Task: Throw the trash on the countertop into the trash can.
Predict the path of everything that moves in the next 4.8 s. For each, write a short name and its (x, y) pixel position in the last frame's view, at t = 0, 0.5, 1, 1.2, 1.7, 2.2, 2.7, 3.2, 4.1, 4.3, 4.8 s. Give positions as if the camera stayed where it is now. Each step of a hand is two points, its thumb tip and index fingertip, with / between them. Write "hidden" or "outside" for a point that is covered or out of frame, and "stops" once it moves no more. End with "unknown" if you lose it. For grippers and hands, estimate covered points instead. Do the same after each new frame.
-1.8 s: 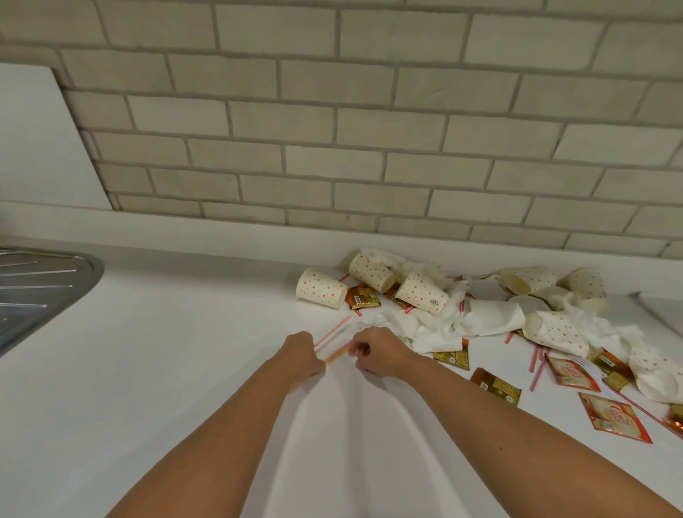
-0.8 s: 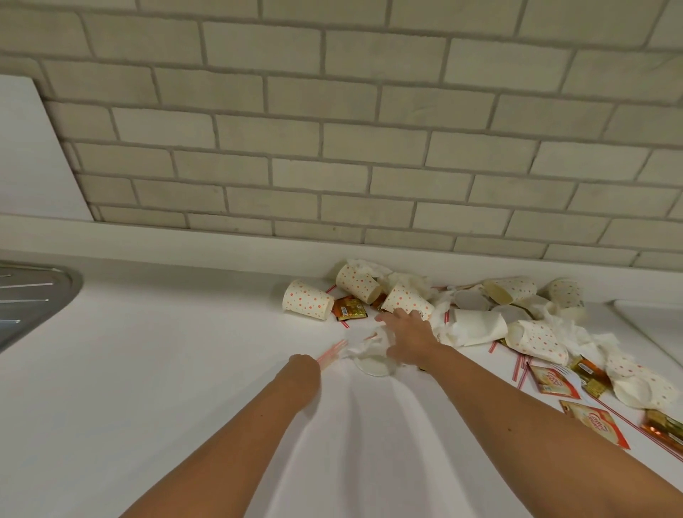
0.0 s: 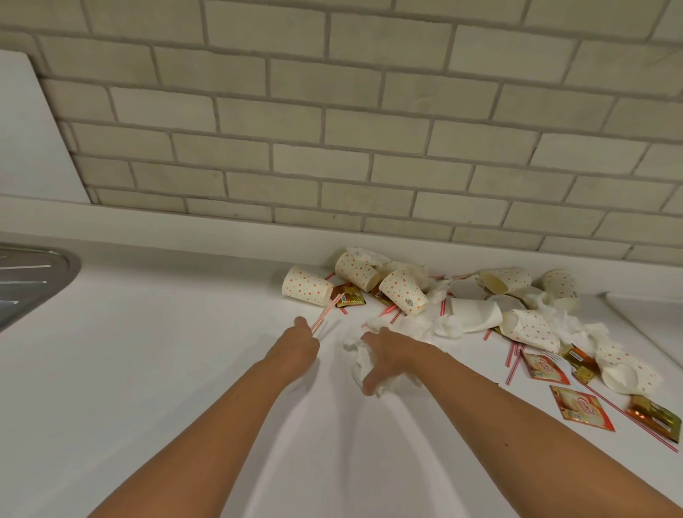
bunch of pink straws and wooden stirrers: (323, 316) (355, 292) (484, 310) (573, 343) outside outside hidden hidden hidden hidden hidden
large crumpled white napkin: (368, 361) (415, 299) (589, 346) outside outside outside outside outside outside stops
left hand: (308, 336)/(307, 336) (348, 317)/(346, 319) (483, 327)/(481, 331) (576, 361)/(565, 369) outside outside outside outside outside outside (464, 376)/(468, 374)
right hand: (364, 392)/(360, 341) (416, 307)/(413, 284) (636, 363)/(584, 334) outside outside outside outside outside outside outside (531, 417)/(529, 418)

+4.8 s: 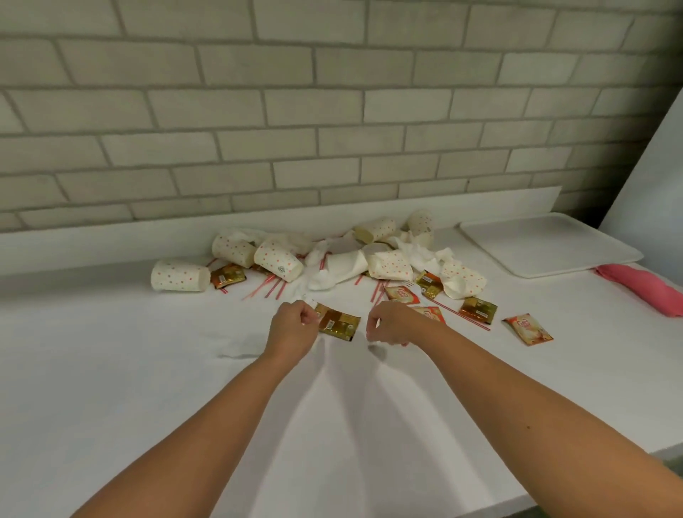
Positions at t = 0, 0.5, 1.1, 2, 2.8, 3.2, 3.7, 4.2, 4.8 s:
small white tissue: (248, 348) (275, 325) (237, 304) (259, 309) (258, 316) (277, 330) (403, 352) (665, 451) outside
long gold foil wrapper: (337, 323) (337, 323) (337, 323) (319, 320) (335, 326) (351, 333) (493, 371) outside outside
left hand: (314, 317)/(317, 315) (260, 352)/(251, 328) (229, 271)/(245, 285) (258, 274)/(264, 286) (256, 279)/(266, 291) (282, 292)/(283, 306) (407, 308)/(409, 328) (653, 387)/(668, 414) outside
right hand: (371, 335)/(372, 336) (318, 314)/(304, 299) (281, 270)/(280, 272) (297, 316)/(313, 303) (327, 335)/(333, 310) (353, 327)/(344, 309) (482, 366)/(469, 347) outside outside

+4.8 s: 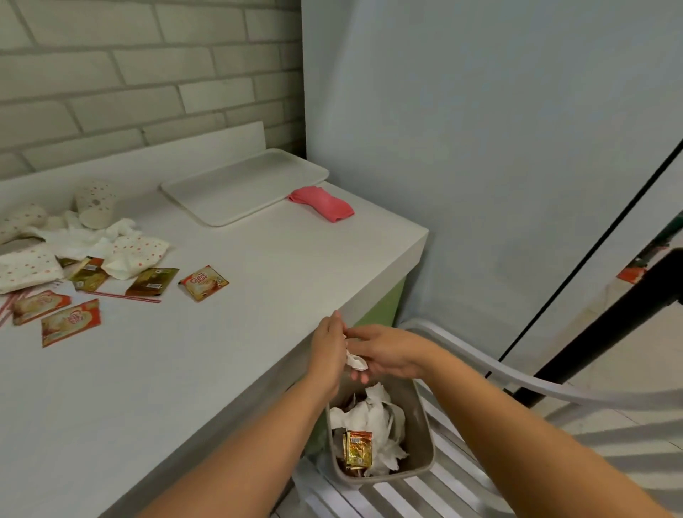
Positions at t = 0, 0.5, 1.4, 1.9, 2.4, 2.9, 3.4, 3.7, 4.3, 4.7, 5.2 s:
small white tissue: (355, 361) (379, 370) (353, 418) hidden hidden hidden hidden hidden hidden hidden hidden
left hand: (336, 311)/(349, 330) (371, 325)/(368, 343) (338, 311)/(352, 314) (188, 280)/(195, 281) outside outside outside outside outside outside outside
right hand: (337, 346)/(329, 349) (369, 370)/(370, 370) (347, 395)/(357, 400) (227, 329)/(240, 332) outside outside outside outside outside outside outside

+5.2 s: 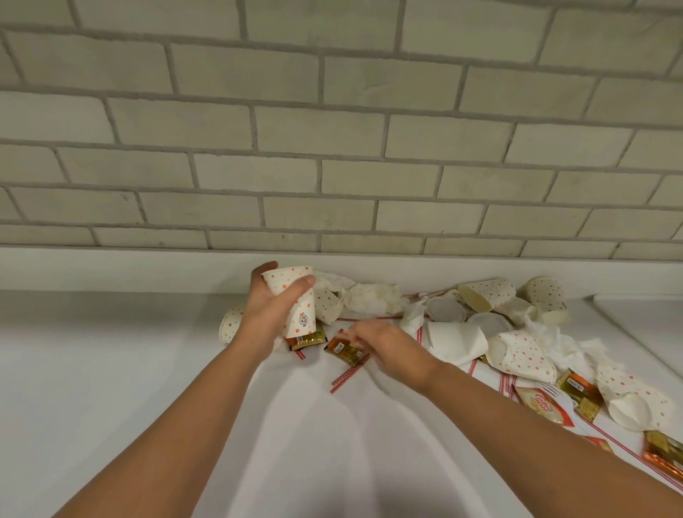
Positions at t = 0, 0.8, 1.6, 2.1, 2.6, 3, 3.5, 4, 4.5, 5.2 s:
polka-dot paper cup: (293, 301) (554, 396) outside outside outside outside outside outside hidden hidden
bunch of red-striped straws: (357, 347) (674, 427) outside outside outside outside outside hidden hidden hidden
left hand: (312, 274)/(281, 260) (603, 379)/(560, 360) outside outside outside outside outside outside (515, 449)/(505, 422) (326, 380)/(325, 374)
right hand: (353, 338)/(348, 349) (637, 380)/(632, 387) outside outside outside outside outside outside (604, 514)/(594, 498) (380, 375)/(386, 372)

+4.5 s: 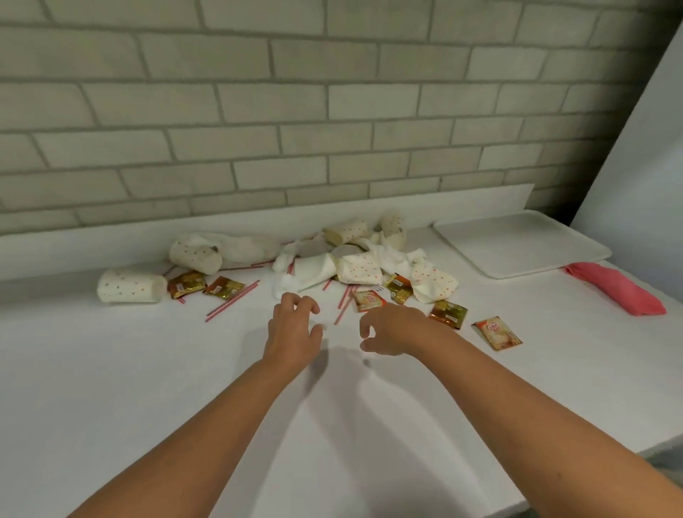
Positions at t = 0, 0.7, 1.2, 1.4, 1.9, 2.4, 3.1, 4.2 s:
pair of red straws: (233, 300) (233, 300) (233, 300) (233, 300) (219, 303) (203, 303) (96, 275) (112, 301)
gold and orange sachet: (224, 287) (224, 287) (220, 286) (205, 289) (159, 282) (116, 280) (110, 280) (112, 287)
gold and orange sachet: (187, 284) (187, 284) (187, 284) (187, 284) (187, 284) (187, 284) (187, 284) (202, 304)
left hand: (320, 320)/(317, 305) (192, 309)/(194, 306) (193, 298)/(194, 298) (196, 284)/(188, 282) (148, 280)/(151, 277) (103, 280)/(103, 272) (101, 271)/(120, 287) (95, 282)/(111, 288)
right hand: (360, 339)/(367, 337) (240, 299)/(249, 298) (224, 296)/(229, 287) (205, 280)/(204, 282) (238, 291)/(236, 298) (217, 297)/(216, 298) (114, 285)/(94, 264) (196, 310)/(207, 301)

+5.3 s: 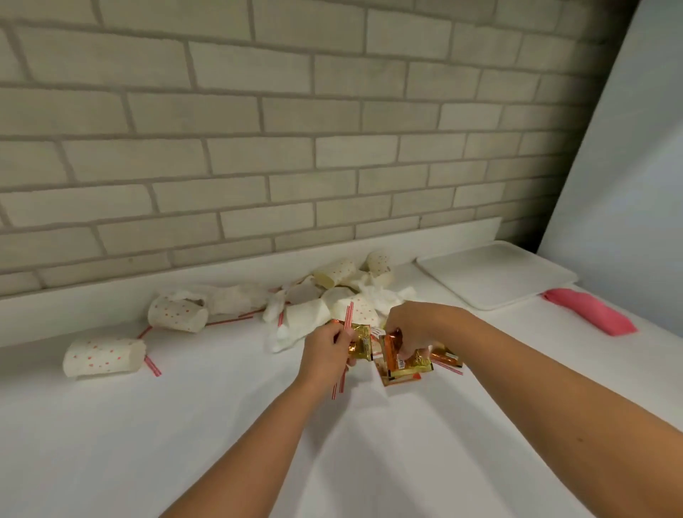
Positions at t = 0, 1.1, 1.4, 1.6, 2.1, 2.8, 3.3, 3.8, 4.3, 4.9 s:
pair of red straws: (345, 350) outside outside outside outside hidden hidden hidden hidden hidden
gold and orange sachet: (359, 342) outside outside outside outside hidden hidden hidden hidden hidden
gold and orange sachet: (403, 360) outside outside outside outside outside outside outside hidden hidden
red and cream creamer packet: hidden (400, 371) (400, 371) (400, 371) (400, 371) (400, 371) (400, 371) (400, 371) (389, 369) (398, 386)
left hand: (348, 327)/(356, 341) outside outside outside outside outside (673, 462)/(681, 464) (470, 389)/(470, 383) (378, 375)/(381, 375) (388, 383)/(385, 369)
right hand: (403, 356)/(403, 350) outside outside outside outside outside outside (502, 425)/(505, 429) (397, 381)/(393, 360) (390, 400)/(389, 367)

